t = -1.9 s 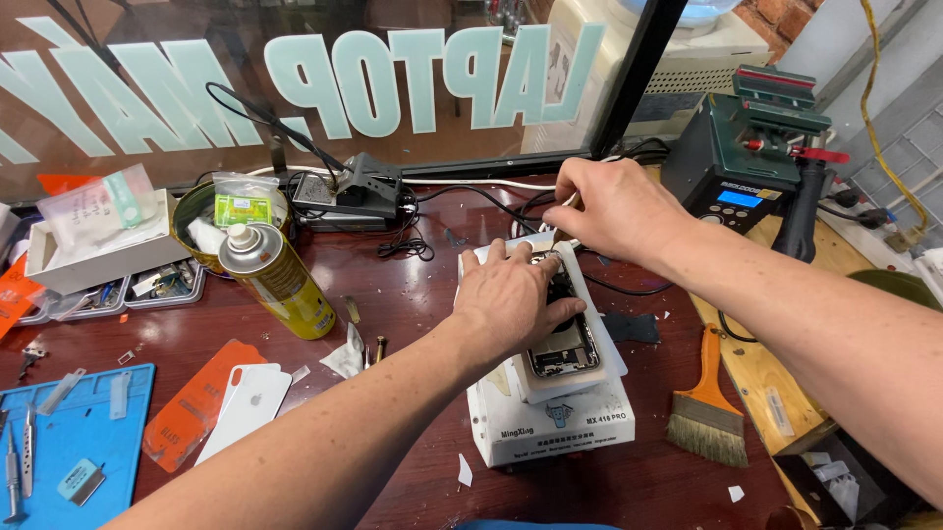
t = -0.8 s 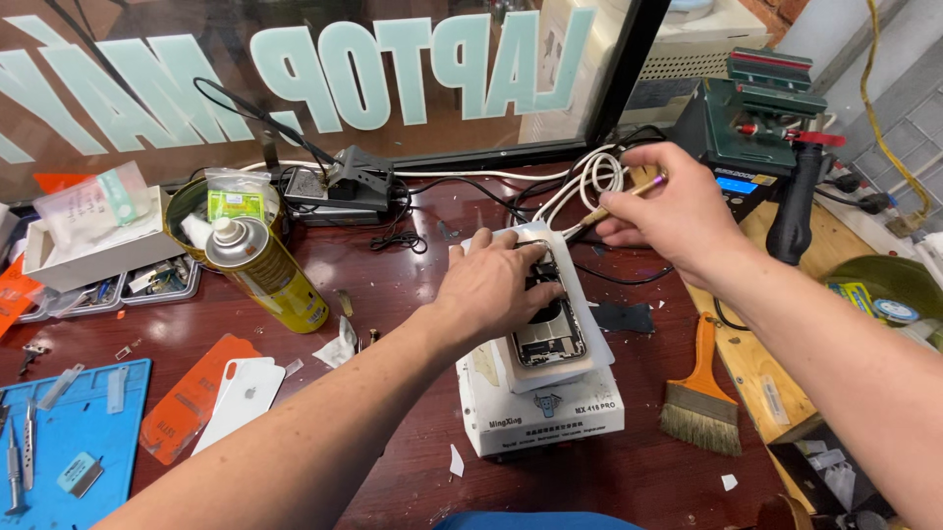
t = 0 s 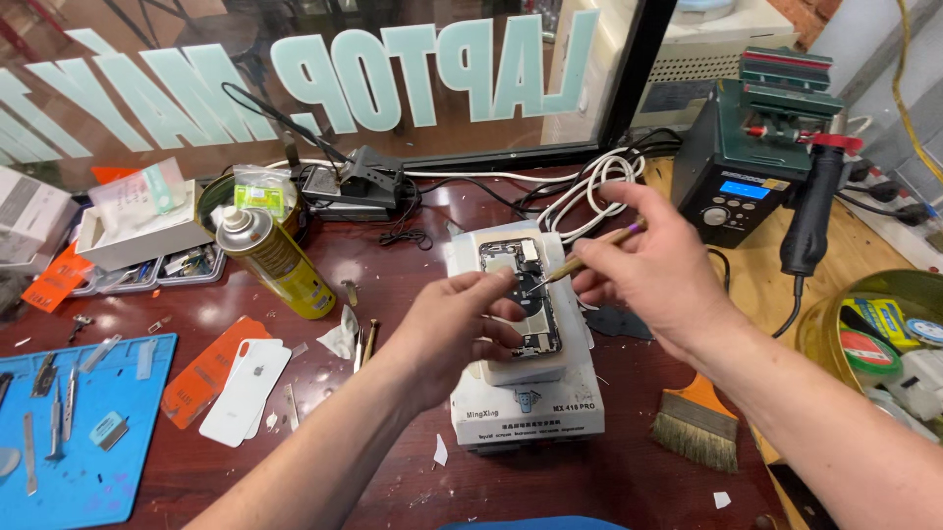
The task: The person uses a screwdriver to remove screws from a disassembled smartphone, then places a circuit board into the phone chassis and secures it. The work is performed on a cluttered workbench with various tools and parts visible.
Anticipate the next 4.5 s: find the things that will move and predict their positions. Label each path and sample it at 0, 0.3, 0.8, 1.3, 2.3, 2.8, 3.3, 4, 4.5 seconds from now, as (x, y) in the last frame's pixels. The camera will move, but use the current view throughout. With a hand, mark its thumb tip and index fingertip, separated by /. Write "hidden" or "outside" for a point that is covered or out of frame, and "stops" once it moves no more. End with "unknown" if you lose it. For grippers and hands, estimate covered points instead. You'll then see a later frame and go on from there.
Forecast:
brass screwdriver with purple band: (589, 252) (485, 261) (266, 306) (148, 329) (124, 320) (137, 262) (235, 252) (241, 235) (211, 233)
left hand: (503, 275)/(512, 297) (444, 299)/(455, 317) (209, 356)/(233, 364) (115, 412)/(126, 411) (57, 388)/(53, 372) (48, 311)/(63, 302) (144, 294)/(146, 294) (173, 298)/(179, 305) (195, 301)/(201, 307)
right hand: (586, 248)/(603, 197) (474, 269)/(472, 238) (253, 313)/(257, 306) (127, 339)/(161, 300) (97, 317)/(156, 284) (101, 244)/(179, 214) (204, 237)/(270, 199) (202, 234)/(300, 170) (175, 229)/(244, 148)

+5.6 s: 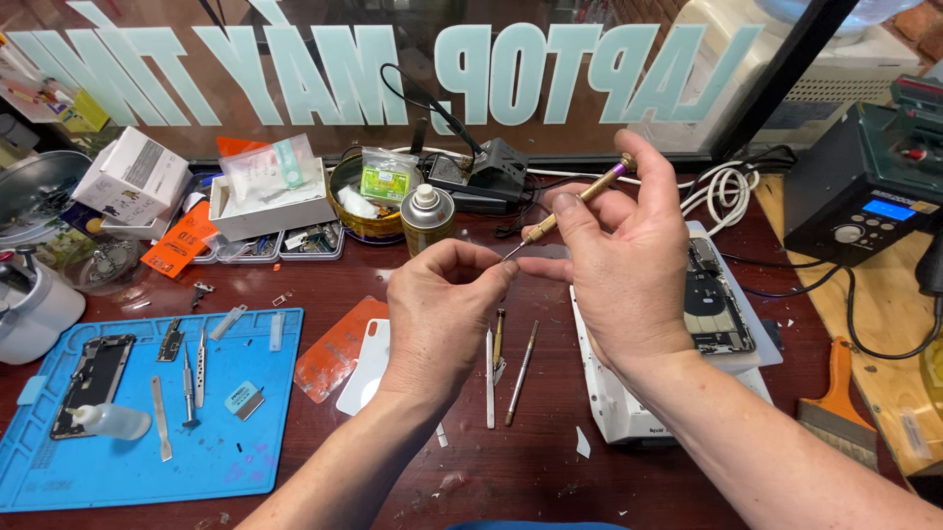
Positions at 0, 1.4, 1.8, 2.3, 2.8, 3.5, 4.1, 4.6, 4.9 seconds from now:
brass screwdriver with purple band: (575, 202) (794, 217) (777, 240) (764, 244) (763, 243) (762, 242) (780, 238) (807, 218) (769, 219)
left hand: (511, 263)/(505, 273) (691, 234)/(677, 208) (692, 256)/(677, 232) (688, 259)/(677, 232) (690, 261)/(675, 233) (690, 260)/(675, 233) (695, 254)/(682, 228) (715, 261)/(699, 254) (682, 259)/(669, 263)
right hand: (563, 196)/(612, 134) (783, 222)/(832, 170) (770, 235)/(787, 228) (756, 237)/(773, 235) (750, 237)/(767, 235) (745, 238)/(766, 235) (769, 230)/(790, 226) (809, 212)/(819, 201) (769, 213)/(776, 202)

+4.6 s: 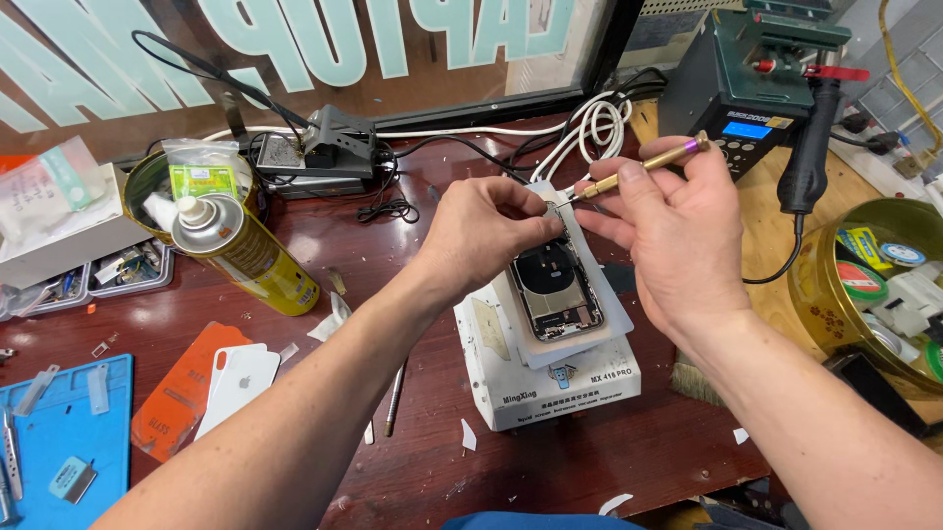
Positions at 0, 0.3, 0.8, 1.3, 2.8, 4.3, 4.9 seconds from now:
brass screwdriver with purple band: (634, 171) (591, 180) (381, 334) stops
brass screwdriver with gold cap: hidden hidden (349, 347) (349, 347) (865, 139) (731, 157) (620, 171)
left hand: (554, 231)/(542, 223) (519, 234)/(510, 239) (289, 344)/(286, 346) (277, 375)/(278, 377) (645, 252)/(629, 242) (585, 257)/(574, 244) (541, 207)/(525, 179)
right hand: (631, 165)/(643, 148) (584, 175)/(594, 159) (374, 339)/(397, 350) (367, 338)/(383, 331) (788, 140)/outside (678, 163)/(800, 14) (599, 171)/(622, 150)

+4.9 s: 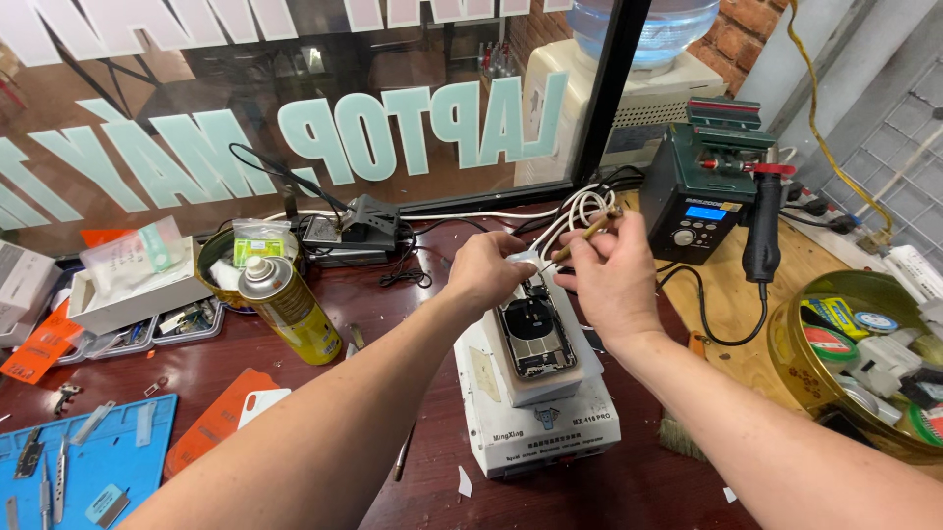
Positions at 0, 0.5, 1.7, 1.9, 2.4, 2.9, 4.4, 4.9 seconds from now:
brass screwdriver with gold cap: (584, 237) (566, 230) (559, 241) (559, 241) (557, 242) (558, 241) (550, 244) (537, 254)
left hand: (532, 269)/(519, 248) (509, 274)/(510, 254) (502, 315)/(486, 277) stops
right hand: (572, 238)/(589, 223) (553, 244)/(578, 187) (547, 254)/(565, 198) (546, 253)/(563, 198) (545, 254)/(562, 199) (545, 255)/(562, 199) (541, 258)/(552, 203) (534, 246)/(534, 216)

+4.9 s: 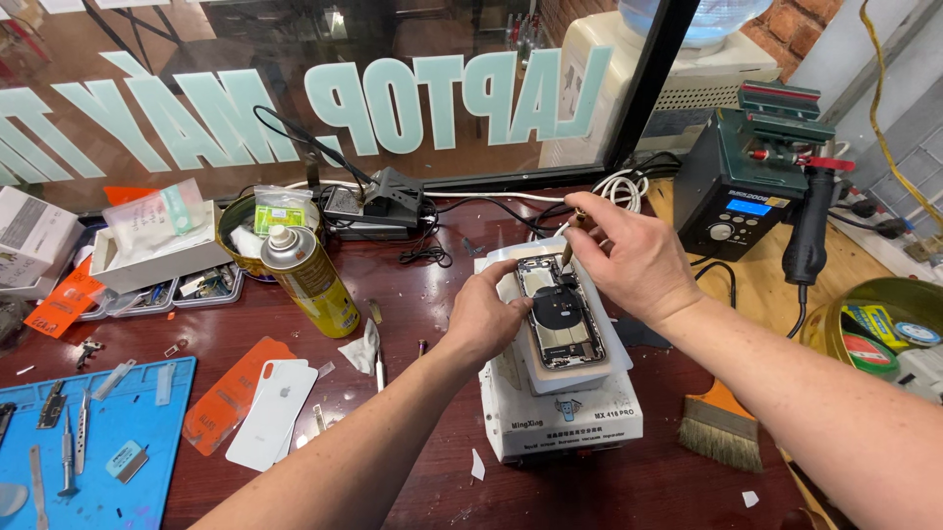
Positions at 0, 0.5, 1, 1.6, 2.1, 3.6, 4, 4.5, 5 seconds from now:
brass screwdriver with gold cap: (572, 241) (566, 232) (563, 238) hidden hidden (581, 256) (670, 296) (717, 334) (666, 288)
left hand: (530, 303)/(515, 262) (530, 304)/(514, 262) (530, 304)/(514, 262) (529, 304)/(513, 262) (529, 303)/(513, 261) (524, 294)/(514, 265) (564, 284)/(564, 259) (561, 294)/(570, 262) (458, 381)/(445, 336)
right hand: (569, 233)/(571, 201) (560, 233)/(561, 219) (565, 244)/(551, 232) (556, 257)/(545, 245) (552, 250)/(549, 235) (580, 238)/(591, 226) (697, 294)/(695, 303) (725, 284)/(707, 306) (642, 286)/(649, 317)

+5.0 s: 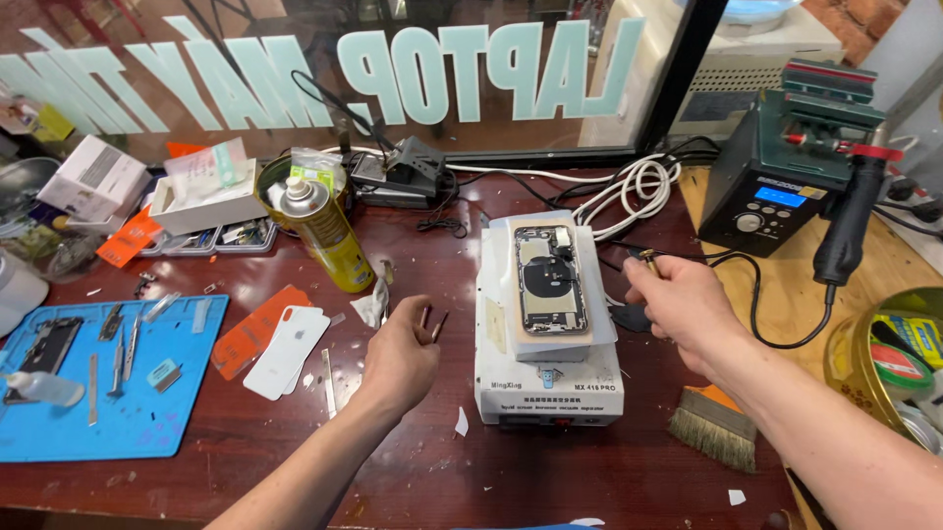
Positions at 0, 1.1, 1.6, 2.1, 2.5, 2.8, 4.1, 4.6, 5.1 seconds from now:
brass screwdriver with gold cap: (650, 265) (361, 351) (334, 349) (335, 349) (324, 360) (324, 360) hidden hidden hidden
small dark phone circuit board: (111, 322) (111, 322) (108, 315) (112, 317) (112, 255) (192, 244) (578, 294) (559, 276) (560, 286)
left hand: (435, 336)/(429, 294) (159, 348)/(161, 346) (96, 323)/(68, 307) (108, 319)/(92, 328) (58, 244)/(74, 251) (121, 225)/(146, 226) (522, 294)/(507, 234) (519, 295)/(507, 232) (543, 308)/(543, 251)
right hand: (629, 263)/(634, 294) (360, 344)/(375, 345) (330, 354)/(353, 340) (327, 355)/(353, 341) (234, 298)/(256, 294) (159, 268)/(178, 250) (581, 284)/(586, 283) (551, 273)/(573, 259) (563, 267)/(575, 261)

